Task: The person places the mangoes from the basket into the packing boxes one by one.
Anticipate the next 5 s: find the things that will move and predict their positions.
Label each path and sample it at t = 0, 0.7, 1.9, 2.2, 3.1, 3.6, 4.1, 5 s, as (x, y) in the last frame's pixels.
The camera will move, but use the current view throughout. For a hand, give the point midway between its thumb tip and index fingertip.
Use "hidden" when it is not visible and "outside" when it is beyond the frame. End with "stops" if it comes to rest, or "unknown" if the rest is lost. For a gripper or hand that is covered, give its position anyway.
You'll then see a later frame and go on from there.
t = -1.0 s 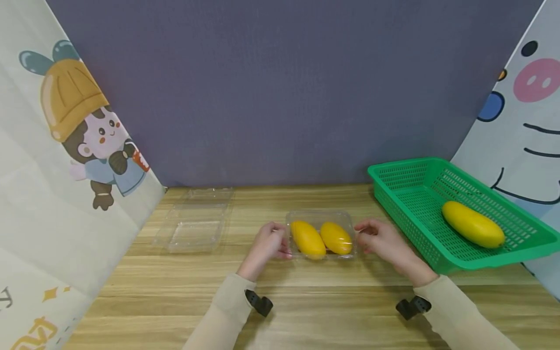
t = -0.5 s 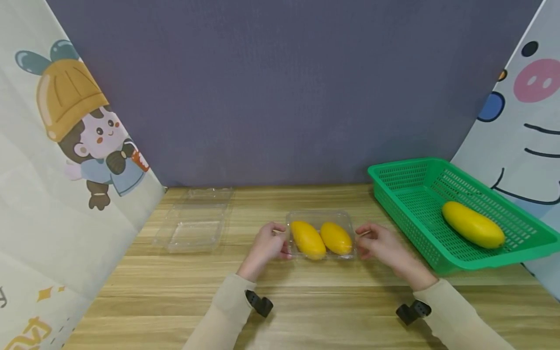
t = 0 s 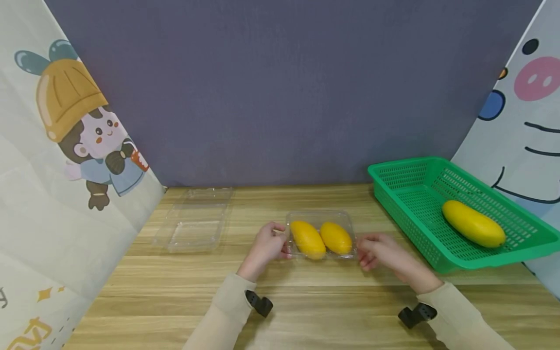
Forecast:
left hand: (290, 233) (289, 234) (288, 236) (288, 241) (291, 247) (291, 246) (287, 234) (319, 235)

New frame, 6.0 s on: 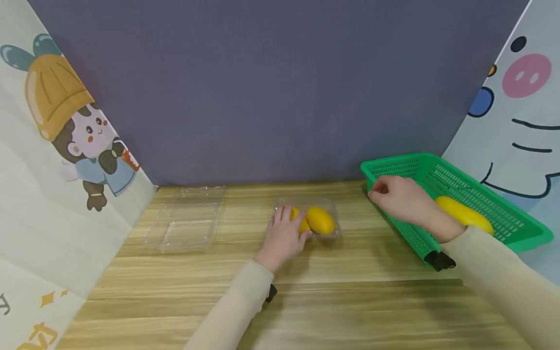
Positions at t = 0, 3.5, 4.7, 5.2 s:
clear plastic box with two small mangoes: (307, 220) hidden (300, 202) (298, 200)
large yellow mango: (465, 215) (429, 213) hidden (425, 186)
right hand: (374, 194) (430, 202) unknown

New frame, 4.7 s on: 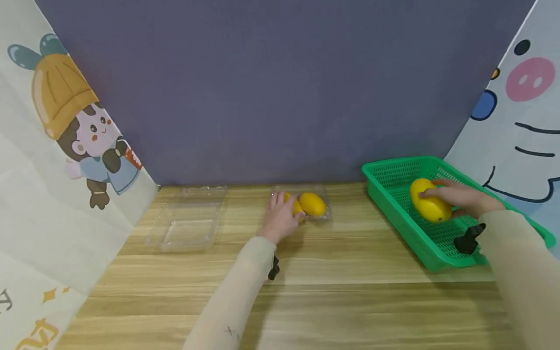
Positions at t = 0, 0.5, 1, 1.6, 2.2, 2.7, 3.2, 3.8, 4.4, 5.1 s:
large yellow mango: hidden (427, 188) (410, 184) (399, 189) (387, 192) (382, 193) (380, 196) (377, 197) (369, 200) (352, 201)
clear plastic clamshell box: (192, 220) (192, 220) (192, 220) (192, 220) (192, 220) (192, 220) (193, 218) (201, 219) (214, 222) (226, 227)
left hand: (303, 204) (298, 201) (275, 204) (228, 205) (166, 210) (148, 219) (158, 222) (167, 227) (183, 228) (192, 235)

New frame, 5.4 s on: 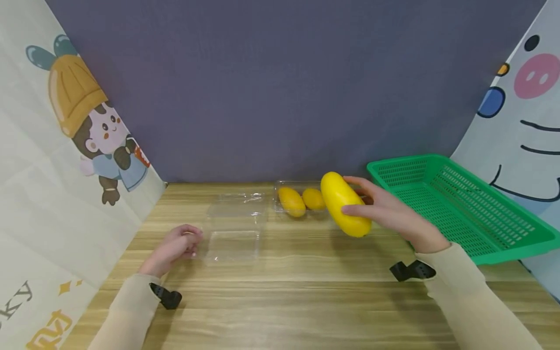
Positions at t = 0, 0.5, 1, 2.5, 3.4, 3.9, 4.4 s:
large yellow mango: (345, 205) (324, 202) (296, 205) (246, 231) (240, 243) stops
left hand: (201, 237) (207, 239) (210, 241) (215, 241) (216, 241) (214, 243) (209, 246)
right hand: (347, 192) (324, 190) (293, 195) (239, 225) (240, 242) (260, 217) (271, 220)

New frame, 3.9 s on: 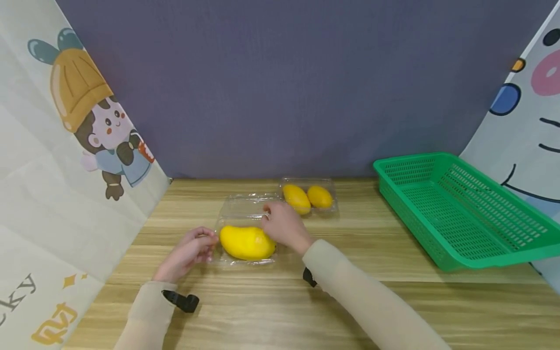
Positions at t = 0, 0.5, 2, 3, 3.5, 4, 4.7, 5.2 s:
large yellow mango: (248, 243) (248, 243) (248, 243) (270, 244) (279, 242) (282, 242) (290, 243) (296, 244)
clear plastic clamshell box: (248, 229) (245, 231) (248, 223) (269, 230) (277, 237) (282, 241) (290, 242) (297, 243)
left hand: (217, 240) (213, 244) (219, 243) (241, 241) (246, 237) (249, 236) (256, 239) (264, 239)
right hand: (265, 215) (275, 218) (281, 215) (305, 202) (313, 215) (317, 230) (327, 251) (334, 268)

